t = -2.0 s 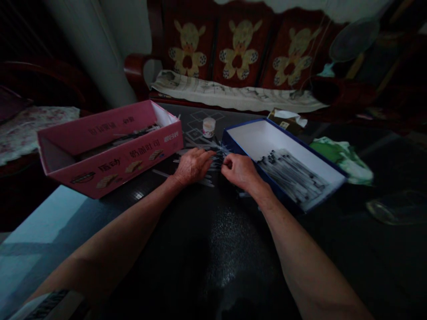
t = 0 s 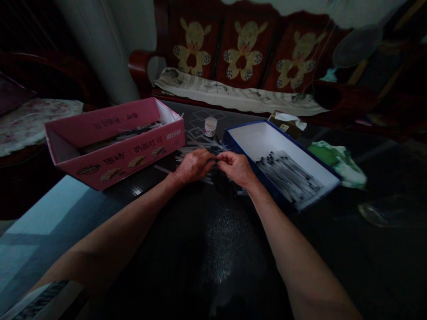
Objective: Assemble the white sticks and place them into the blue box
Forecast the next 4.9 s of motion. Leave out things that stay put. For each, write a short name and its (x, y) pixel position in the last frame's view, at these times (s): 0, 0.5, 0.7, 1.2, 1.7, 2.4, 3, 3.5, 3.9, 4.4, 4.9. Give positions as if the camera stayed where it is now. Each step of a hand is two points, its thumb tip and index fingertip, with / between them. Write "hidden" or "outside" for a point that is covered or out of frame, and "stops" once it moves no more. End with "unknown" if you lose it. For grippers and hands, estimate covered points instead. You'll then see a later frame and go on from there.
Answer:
white plastic stick: (215, 159) (217, 166) (214, 166) (215, 166) (216, 165) hidden hidden hidden hidden (207, 148) (194, 158)
left hand: (213, 162)/(214, 160) (215, 167)/(215, 166) (215, 168)/(215, 166) (213, 165)/(213, 164) (215, 167)/(215, 166) (215, 169)/(216, 166) (215, 169)/(217, 167) (215, 169)/(217, 168) (215, 168)/(218, 167) (202, 151)/(204, 150) (198, 145)/(204, 145)
right hand: (217, 163)/(215, 159) (219, 168)/(217, 165) (218, 166)/(216, 168) (221, 169)/(219, 165) (219, 168)/(217, 168) (220, 167)/(217, 171) (220, 166)/(221, 176) (220, 164)/(222, 176) (220, 165)/(220, 175) (219, 163)/(217, 169) (221, 165)/(218, 167)

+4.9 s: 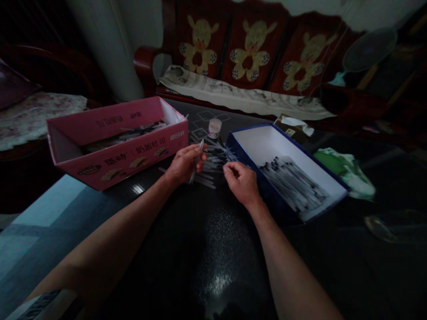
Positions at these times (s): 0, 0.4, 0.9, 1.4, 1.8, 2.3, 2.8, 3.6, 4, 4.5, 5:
white plastic stick: (197, 161) hidden hidden hidden (220, 165) (216, 165) (218, 167) (220, 167) (218, 167) (219, 169) (222, 166)
left hand: (202, 148)/(208, 147) (211, 164)/(217, 158) (215, 170)/(220, 164) (216, 171)/(220, 164) (216, 170)/(219, 163) (216, 169)/(215, 166) (214, 169)/(216, 168) (215, 168)/(216, 167) (213, 168)/(214, 167) (214, 170)/(213, 172) (214, 168)/(216, 162)
right hand: (225, 169)/(221, 171) (230, 178)/(229, 178) (232, 180)/(227, 176) (227, 167)/(227, 163) (230, 164)/(232, 160) (223, 167)/(224, 163) (225, 169)/(224, 166) (224, 164)/(223, 170) (222, 172)/(218, 163) (223, 170)/(218, 168) (229, 169)/(227, 164)

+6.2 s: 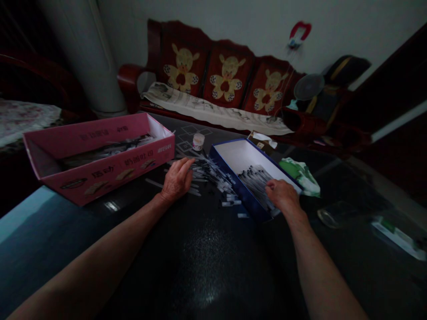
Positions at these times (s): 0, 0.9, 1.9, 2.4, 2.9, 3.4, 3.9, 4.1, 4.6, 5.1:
white plastic stick: hidden (177, 155) (181, 175) hidden hidden hidden hidden hidden hidden hidden
left hand: (190, 171)/(196, 160) (174, 159)/(178, 154) (187, 159)/(192, 157) (193, 170)/(194, 165) (193, 170)/(194, 165) (195, 171)/(195, 165) (196, 172)/(196, 168) (198, 174)/(198, 170) (199, 176)/(198, 175) (200, 176)/(203, 170)
right hand: (269, 186)/(268, 184) (195, 193)/(194, 193) (217, 179)/(213, 173) (220, 180)/(215, 178) (217, 176)/(211, 172) (218, 171)/(213, 166) (224, 167)/(216, 168) (224, 167)/(216, 168) (215, 170)/(214, 169) (207, 176)/(205, 176)

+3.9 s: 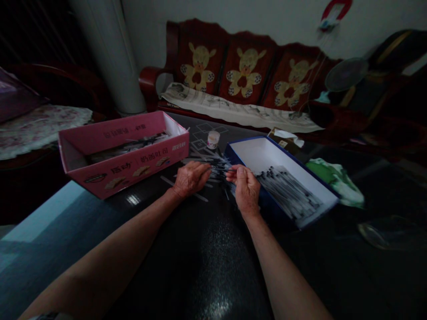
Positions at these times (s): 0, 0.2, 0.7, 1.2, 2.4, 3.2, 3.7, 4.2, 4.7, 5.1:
small black plastic tip: (230, 170) (231, 171) (225, 171) (220, 171) (221, 175) (219, 175) (219, 177) hidden hidden hidden
left hand: (210, 172)/(210, 168) (212, 173)/(212, 170) (214, 175)/(213, 175) (214, 176)/(218, 170) (214, 175)/(216, 171) (216, 179)/(217, 174) (215, 180)/(216, 177) (216, 181)/(220, 179) stops
right hand: (241, 167)/(233, 168) (241, 167)/(232, 168) (231, 170)/(230, 169) (222, 176)/(219, 176) (223, 177)/(222, 173) (222, 178)/(218, 174) (220, 180)/(218, 175) (222, 176)/(220, 184) (224, 177)/(222, 177) (221, 176)/(220, 182)

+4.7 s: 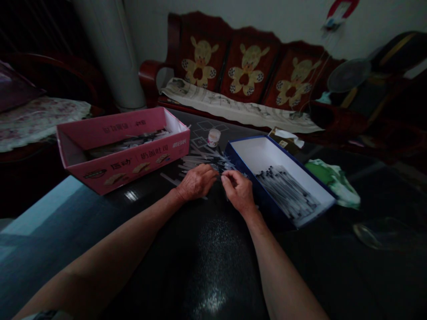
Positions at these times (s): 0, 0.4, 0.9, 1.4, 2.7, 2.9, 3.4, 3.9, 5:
white plastic stick: (220, 176) (218, 174) (209, 161) (205, 172) hidden hidden (219, 176) (217, 175) (218, 179)
left hand: (216, 179)/(218, 176) (216, 178)/(220, 175) (210, 165)/(209, 168) (209, 171)/(217, 165) (214, 175)/(218, 168) (214, 176)/(218, 169) (215, 179)/(218, 173) (216, 178)/(216, 181) (215, 181)/(212, 186)
right hand: (225, 176)/(223, 176) (221, 174)/(220, 180) (222, 171)/(220, 177) (203, 184)/(196, 193) (232, 176)/(226, 171) (231, 176)/(225, 173) (226, 177)/(221, 175) (223, 175)/(221, 170) (224, 174)/(222, 173)

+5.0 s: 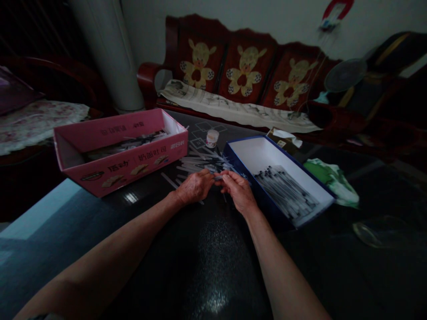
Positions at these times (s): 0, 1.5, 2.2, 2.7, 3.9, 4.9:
white plastic stick: (217, 180) (219, 180) (219, 180) (242, 160) hidden hidden
white plastic stick: hidden hidden hidden hidden (184, 147) (190, 164)
left hand: (213, 181)/(210, 187) (214, 182)/(211, 187) (218, 182)/(217, 179) (211, 174)/(216, 160) (183, 154)/(186, 147) (196, 153)/(199, 149)
right hand: (222, 175)/(220, 174) (222, 177)/(221, 176) (221, 182)/(218, 178) (259, 170)/(256, 168) (208, 184)/(207, 183) (221, 181)/(218, 182)

